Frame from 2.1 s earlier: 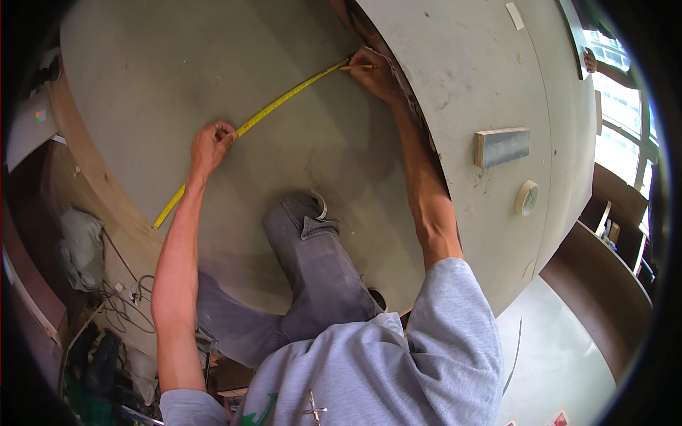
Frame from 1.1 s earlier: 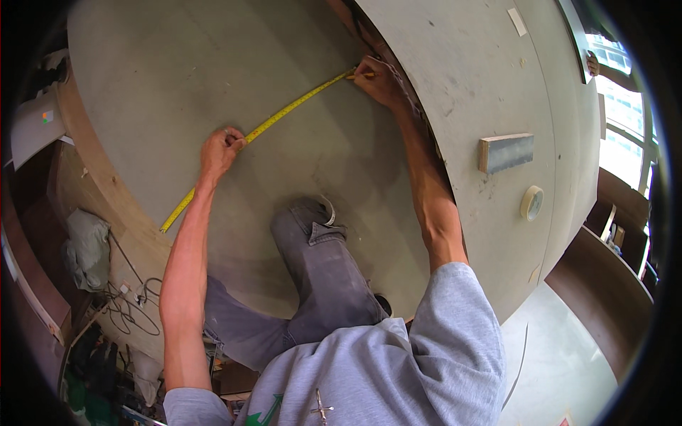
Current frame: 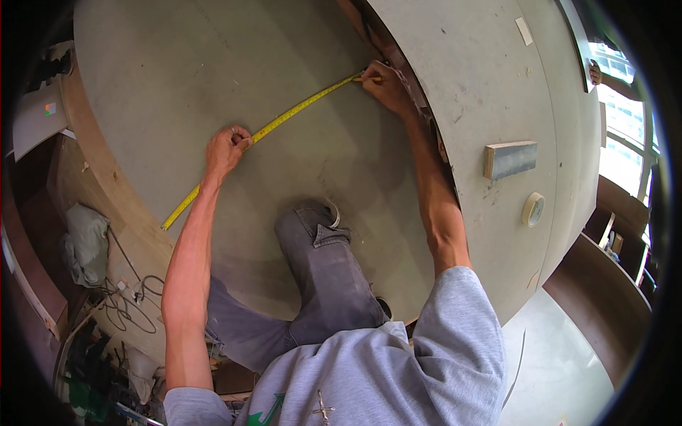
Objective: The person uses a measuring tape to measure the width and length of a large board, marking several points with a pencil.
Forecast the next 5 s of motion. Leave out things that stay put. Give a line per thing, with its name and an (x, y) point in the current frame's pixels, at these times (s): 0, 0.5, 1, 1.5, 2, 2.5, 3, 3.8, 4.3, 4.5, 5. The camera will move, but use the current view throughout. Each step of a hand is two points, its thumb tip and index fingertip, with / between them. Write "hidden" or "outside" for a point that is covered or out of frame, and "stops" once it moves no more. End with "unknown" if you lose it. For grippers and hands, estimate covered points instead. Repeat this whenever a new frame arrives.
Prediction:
yellow tape measure: (286, 115) (293, 117) (302, 118) (267, 131) (193, 176) (142, 150) (105, 105) outside outside outside outside
orange pencil: (369, 79) (370, 83) (349, 90) (324, 100) (297, 113) (239, 106) (188, 26) hidden hidden hidden outside
right hand: (364, 82)/(371, 80) (363, 83)/(372, 81) (394, 82)/(394, 69) (381, 95)/(381, 71) (290, 137)/(290, 117) (223, 132)/(237, 113) (181, 46)/(185, 27) outside outside outside outside

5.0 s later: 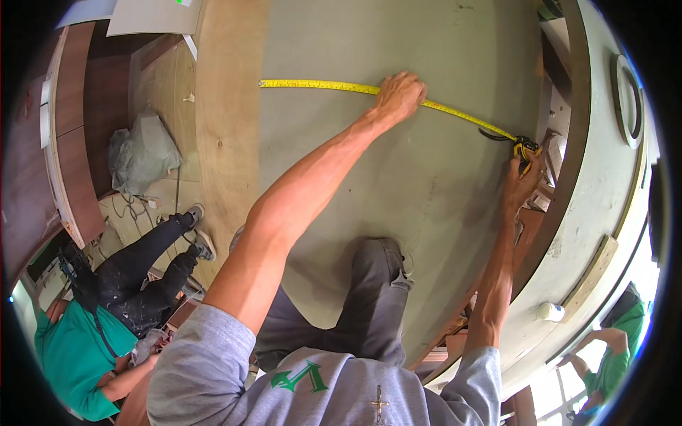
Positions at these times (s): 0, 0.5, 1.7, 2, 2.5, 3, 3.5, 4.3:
yellow tape measure: (437, 106) (437, 102) (457, 105) (425, 97) (443, 101) (448, 102) stops
orange pencil: (536, 154) (533, 152) hidden hidden hidden hidden hidden (531, 168)
left hand: (416, 96)/(416, 97) (417, 91)/(417, 92) (418, 89)/(418, 88) (395, 88)/(395, 88) (409, 87)/(408, 86) stops
right hand: (517, 157)/(527, 151) (516, 150)/(526, 144) (525, 151)/(539, 145) (505, 141)/(522, 132) (518, 154)/(530, 138) (525, 164)/(536, 154) (521, 156)/(536, 136) (535, 160)/(546, 155)

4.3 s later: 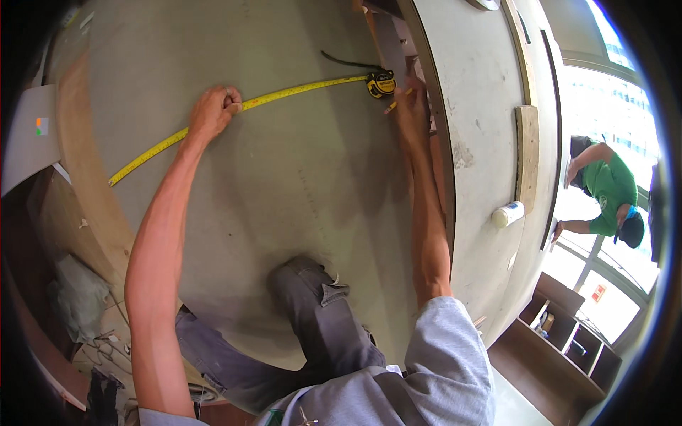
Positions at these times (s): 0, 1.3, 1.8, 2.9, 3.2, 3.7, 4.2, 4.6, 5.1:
yellow tape measure: (277, 95) (281, 94) (282, 94) (281, 93) (282, 92) (278, 106) (292, 220) (311, 259) (298, 284)
orange pencil: (396, 101) (379, 80) (379, 79) (377, 81) (379, 80) (378, 138) (375, 195) (372, 249) (333, 276)
left hand: (238, 106)/(235, 104) (237, 104)/(233, 104) (237, 104)/(233, 104) (237, 105)/(234, 104) (240, 105)/(237, 104) (242, 111)/(246, 112) (264, 225)/(262, 224) (282, 259)/(285, 257) (107, 256)/(103, 250)
right hand: (396, 91)/(406, 79) (373, 81)/(374, 78) (371, 81)/(374, 80) (371, 81)/(374, 81) (373, 82)/(376, 79) (376, 97)/(389, 77) (356, 217)/(365, 196) (351, 267)/(361, 244) (306, 299)/(325, 276)

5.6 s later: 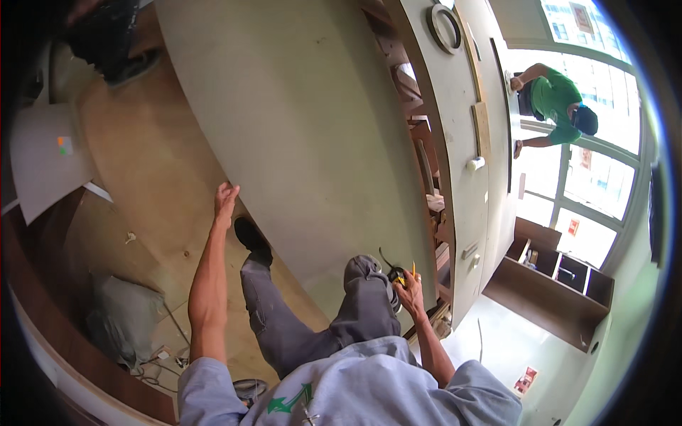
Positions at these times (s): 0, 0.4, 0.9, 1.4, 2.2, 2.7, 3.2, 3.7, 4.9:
yellow tape measure: (397, 277) (388, 275) (365, 237) (339, 216) (256, 123) (279, 171) (234, 123) outside (215, 21)
orange pencil: (413, 271) (407, 274) (381, 224) (355, 196) (273, 110) (298, 165) (256, 114) outside hidden
large grey board: (320, 138) (300, 125) (283, 91) (285, 88) (285, 88) (280, 65) (254, 19) outside outside
left hand: (232, 185)/(224, 184) (237, 191)/(231, 195) (239, 210)/(226, 205) (216, 259)/(213, 254) (147, 162)/(147, 163) (157, 47)/(152, 53) (161, 34)/(158, 41) (162, 30)/(162, 35) (164, 28)/(164, 30)
right hand: (393, 281)/(403, 268) (390, 283)/(397, 274) (366, 248)/(375, 230) (336, 225)/(345, 200) (249, 127)/(263, 117) (270, 171)/(287, 170) (223, 124)/(243, 119) (215, 1)/outside (264, 20)/(265, 15)

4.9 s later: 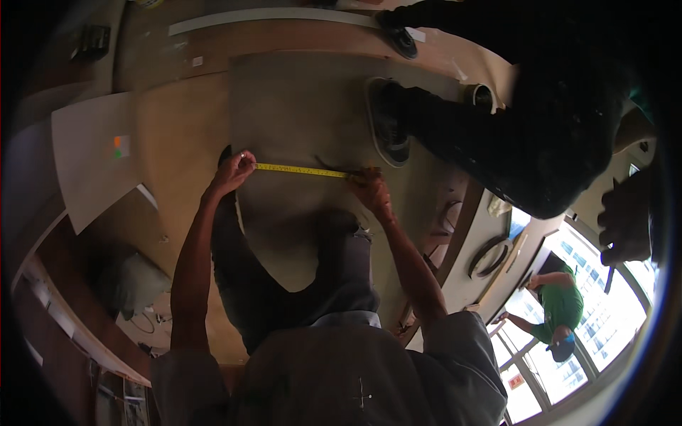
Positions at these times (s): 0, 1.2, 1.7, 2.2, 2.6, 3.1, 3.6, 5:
yellow tape measure: (314, 171) (251, 157) (300, 159) (307, 158) (306, 141) (309, 189) (301, 204) (311, 169)
orange pencil: hidden (302, 154) (357, 154) (375, 153) (357, 128) (354, 175) (339, 182) (362, 145)
left hand: (261, 163)/(260, 163) (203, 143)/(204, 143) (228, 147)/(229, 146) (236, 150)/(236, 148) (235, 146)/(235, 145) (242, 192)/(242, 191) (241, 216)/(240, 214) (240, 182)/(239, 181)
right hand: (361, 182)/(365, 174) (275, 169)/(290, 164) (331, 172)/(346, 161) (354, 172)/(370, 157) (338, 151)/(354, 132) (335, 198)/(348, 180) (323, 206)/(334, 185) (348, 167)/(359, 149)

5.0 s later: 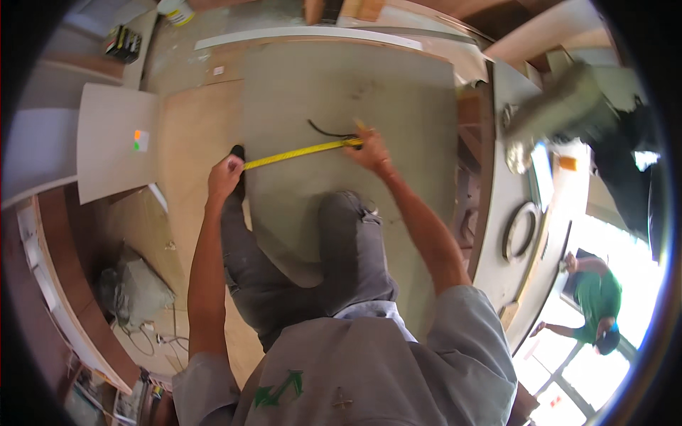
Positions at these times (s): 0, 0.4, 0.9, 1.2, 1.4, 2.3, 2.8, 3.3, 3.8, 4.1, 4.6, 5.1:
yellow tape measure: (311, 149) (326, 89) (348, 78) (362, 78) (360, 84) (428, 86) (434, 83) (433, 86) stops
orange pencil: (359, 126) (410, 78) (429, 75) (450, 83) (453, 82) (462, 87) (473, 84) (464, 89) (455, 93) (451, 97) stops
left hand: (240, 163)/(239, 163) (234, 98)/(234, 99) (238, 82)/(237, 83) (253, 75)/(253, 70) (330, 74)/(333, 67) (423, 85)/(420, 82) stops
right hand: (347, 148)/(356, 131) (393, 92)/(401, 82) (412, 87)/(421, 78) (434, 95)/(443, 84) (436, 94)/(446, 82) (445, 96)/(457, 85) (455, 88)/(462, 83) (445, 101)/(436, 103) (450, 91)/(453, 90) (447, 94)/(450, 93) stops

